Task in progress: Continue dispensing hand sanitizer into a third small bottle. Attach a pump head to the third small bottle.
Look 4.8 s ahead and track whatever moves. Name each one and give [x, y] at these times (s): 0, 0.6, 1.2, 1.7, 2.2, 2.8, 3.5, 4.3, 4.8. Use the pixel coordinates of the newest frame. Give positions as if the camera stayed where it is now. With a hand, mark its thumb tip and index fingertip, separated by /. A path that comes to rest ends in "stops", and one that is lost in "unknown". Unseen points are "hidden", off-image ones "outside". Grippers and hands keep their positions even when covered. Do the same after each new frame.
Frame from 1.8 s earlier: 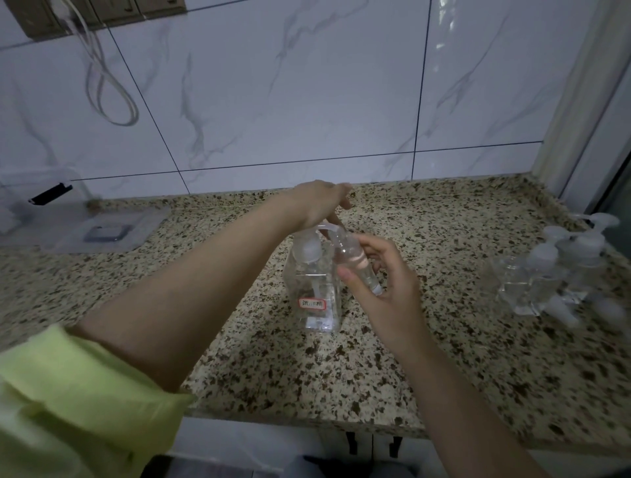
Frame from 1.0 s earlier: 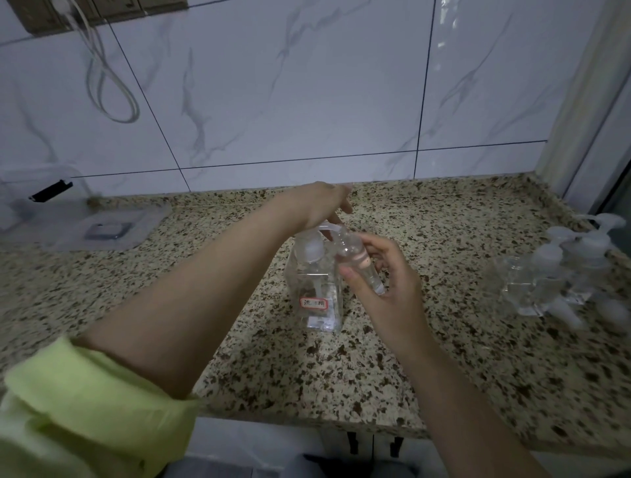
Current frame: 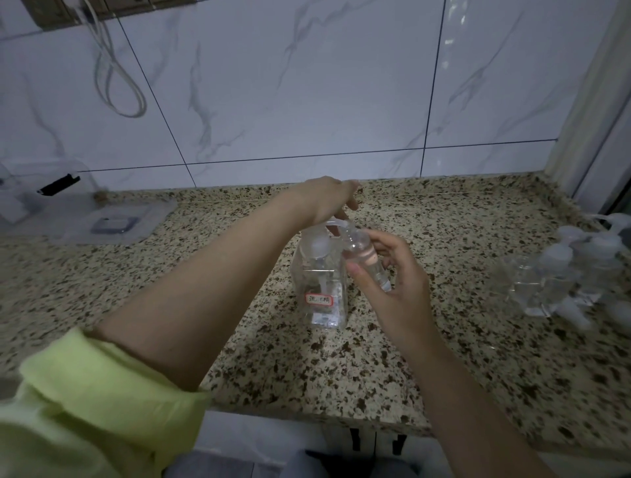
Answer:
small clear cylindrical bottle: [366, 257] [366, 258] [365, 258] [369, 252] [405, 255] [446, 275] [484, 342] [491, 314] [489, 308]
left hand: [357, 176]/[358, 208] [361, 179]/[358, 211] [359, 178]/[356, 210] [351, 160]/[357, 190] [345, 149]/[352, 132] [397, 159]/[409, 140] [455, 345]/[454, 292] [510, 328]/[485, 315] [504, 331]/[473, 322]
right hand: [347, 268]/[361, 235] [349, 266]/[362, 234] [347, 268]/[361, 236] [356, 258]/[375, 228] [397, 251]/[420, 210] [437, 271]/[452, 236] [473, 341]/[494, 312] [587, 348]/[597, 322] [590, 328]/[598, 305]

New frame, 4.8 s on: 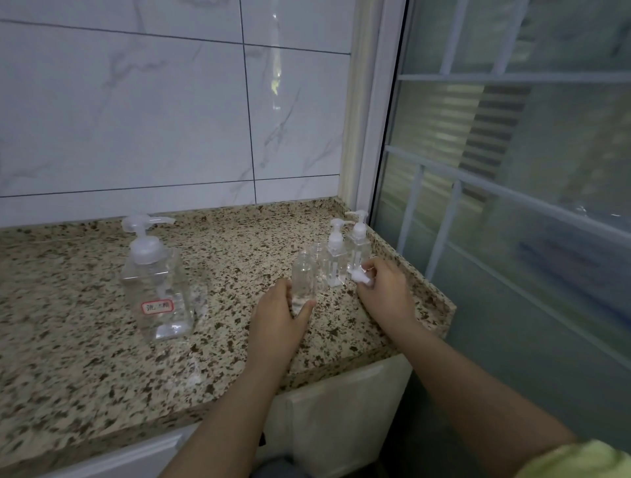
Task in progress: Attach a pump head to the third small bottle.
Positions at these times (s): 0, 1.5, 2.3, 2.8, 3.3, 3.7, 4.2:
small clear cylindrical bottle: [303, 283] [302, 283] [302, 283] [303, 283] [303, 282] [304, 282] [321, 289]
small white pump head with tube: [362, 277] [346, 209] [307, 241] [307, 247] [305, 247] [305, 244] [325, 255]
left hand: [314, 297]/[295, 297] [312, 297]/[300, 290] [310, 297]/[300, 292] [312, 296]/[299, 291] [312, 295]/[298, 289] [312, 296]/[300, 292] [330, 306]/[311, 299]
right hand: [362, 283]/[364, 268] [343, 195]/[339, 193] [277, 237]/[305, 242] [315, 255]/[315, 234] [308, 255]/[322, 232] [284, 255]/[299, 244] [309, 288]/[315, 275]

